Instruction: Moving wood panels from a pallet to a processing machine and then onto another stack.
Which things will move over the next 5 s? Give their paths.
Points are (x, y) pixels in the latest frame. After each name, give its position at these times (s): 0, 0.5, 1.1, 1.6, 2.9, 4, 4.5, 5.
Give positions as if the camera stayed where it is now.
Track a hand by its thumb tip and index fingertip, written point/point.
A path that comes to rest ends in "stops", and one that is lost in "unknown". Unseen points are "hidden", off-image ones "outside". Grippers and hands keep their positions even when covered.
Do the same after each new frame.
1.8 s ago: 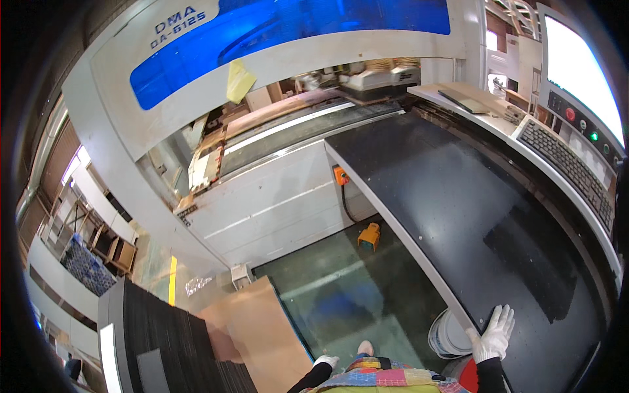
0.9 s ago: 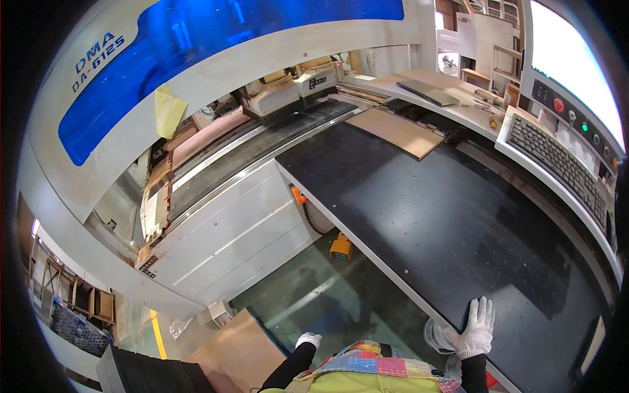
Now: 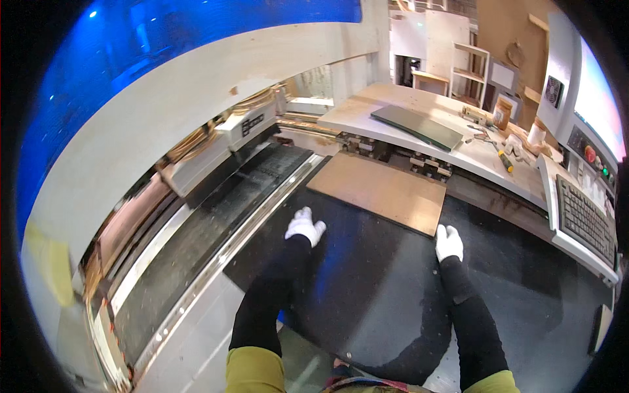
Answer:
brown wood panel with dark edges: (380, 191) (398, 202) (546, 342) (564, 328) hidden hidden (572, 346) (572, 346)
brown wood panel with dark gray face: hidden hidden hidden hidden hidden hidden outside (316, 210)
left hand: (322, 224)/(306, 209) (318, 199)/(313, 190) (502, 374)/(508, 356) outside unknown
right hand: (441, 227)/(450, 229) (436, 243)/(447, 250) (530, 367)/(544, 358) (564, 354)/(574, 348) unknown

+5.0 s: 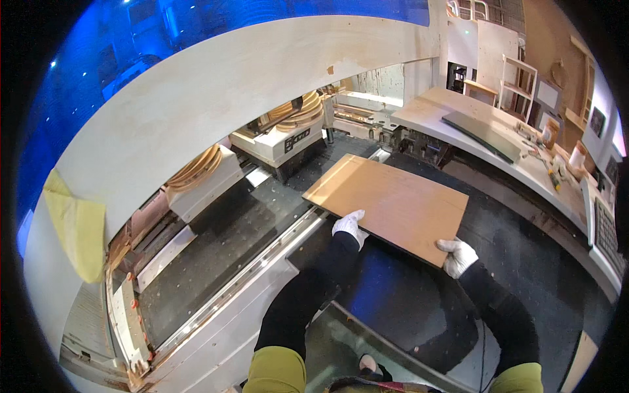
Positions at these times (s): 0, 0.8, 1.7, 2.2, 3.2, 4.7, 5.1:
brown wood panel with dark gray face: (390, 204) (371, 167) (377, 160) (376, 160) (377, 159) hidden hidden
left hand: (360, 212)/(360, 205) (349, 190)/(347, 176) (359, 174)/(356, 171) (359, 171)/(356, 169) (360, 171)/(356, 170) (571, 356)/(583, 338) (580, 350)/(586, 328)
right hand: (439, 242)/(434, 228) (411, 187)/(423, 190) (412, 200)/(419, 201) stops

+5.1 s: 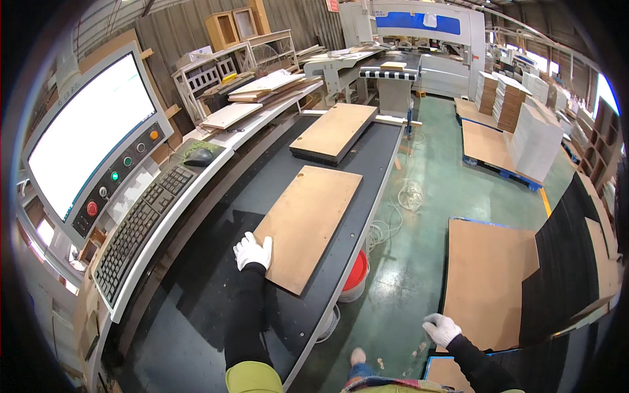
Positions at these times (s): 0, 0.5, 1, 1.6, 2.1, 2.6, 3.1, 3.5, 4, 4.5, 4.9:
brown wood panel with dark edges: (308, 224) (330, 241) (342, 167) (339, 128) (337, 133) stops
left hand: (269, 239)/(246, 234) (285, 280)/(265, 257) (276, 206)/(265, 207) (318, 154)/(306, 161) (310, 158)/(298, 166) (312, 165)/(319, 173) (423, 161)/(422, 169) (452, 142)/(451, 148) (453, 121)/(453, 125) (462, 107)/(460, 113) (458, 91)/(456, 96)
right hand: (426, 325)/(428, 322) (354, 271)/(350, 266) (377, 181)/(373, 178) (355, 127)/(354, 133) (354, 126)/(360, 141) (371, 139)/(371, 151) (434, 152)/(432, 159) (469, 133)/(468, 139) (469, 122)/(469, 128) (484, 161)/(486, 164) (484, 126)/(486, 129)

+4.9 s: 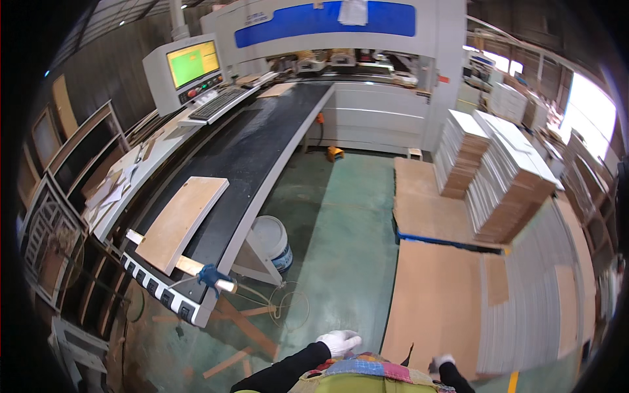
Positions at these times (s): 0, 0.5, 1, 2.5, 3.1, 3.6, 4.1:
brown wood panel with white edges: (277, 89) (277, 89) (277, 89) (277, 89) (278, 106) (246, 164) hidden
left hand: (361, 341)/(355, 337) (324, 194)/(320, 195) (308, 123)/(299, 122) (275, 98)/(273, 103) (278, 117)/(272, 119) (255, 155)/(245, 156) (289, 118)/(279, 119)
right hand: (429, 365)/(433, 363) (401, 240)/(405, 248) (406, 177)/(409, 182) (289, 85)/(291, 87) (292, 101)/(289, 103) (299, 113)/(292, 114) (344, 114)/(342, 115)

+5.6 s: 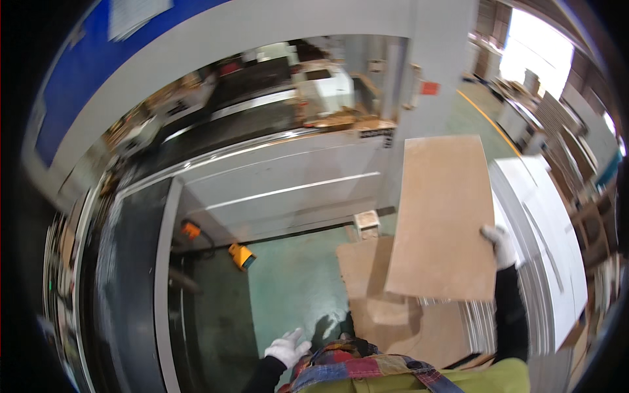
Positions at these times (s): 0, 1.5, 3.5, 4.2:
brown wood panel with white face: (444, 218) (107, 212) (105, 198) (110, 196)
left hand: (311, 346)/(299, 329) (114, 247)/(115, 251) (115, 225)/(118, 233) (116, 227)/(119, 234)
right hand: (485, 230)/(477, 225) (128, 196)/(129, 194) (123, 205)/(125, 192) (131, 193)/(136, 185)

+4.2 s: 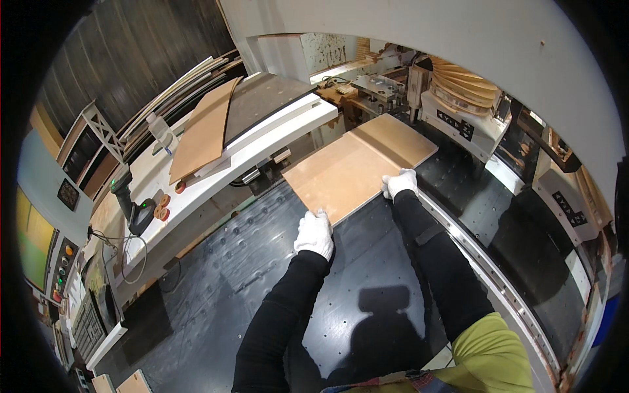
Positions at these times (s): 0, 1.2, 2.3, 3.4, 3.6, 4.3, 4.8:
brown wood panel with white edges: (134, 384) (134, 384) (134, 384) (134, 384) (134, 384) outside outside
brown wood panel with white face: (360, 166) (352, 167) (355, 167) (343, 276) hidden hidden hidden
left hand: (323, 216)/(317, 222) (335, 215)/(326, 206) (335, 216)/(327, 206) outside outside outside outside
right hand: (387, 178)/(400, 172) (373, 184)/(377, 192) (353, 228)/(360, 216) (233, 362)/(230, 352) (179, 379)/(184, 369) (155, 387)/(154, 372) (157, 389)/(160, 378)

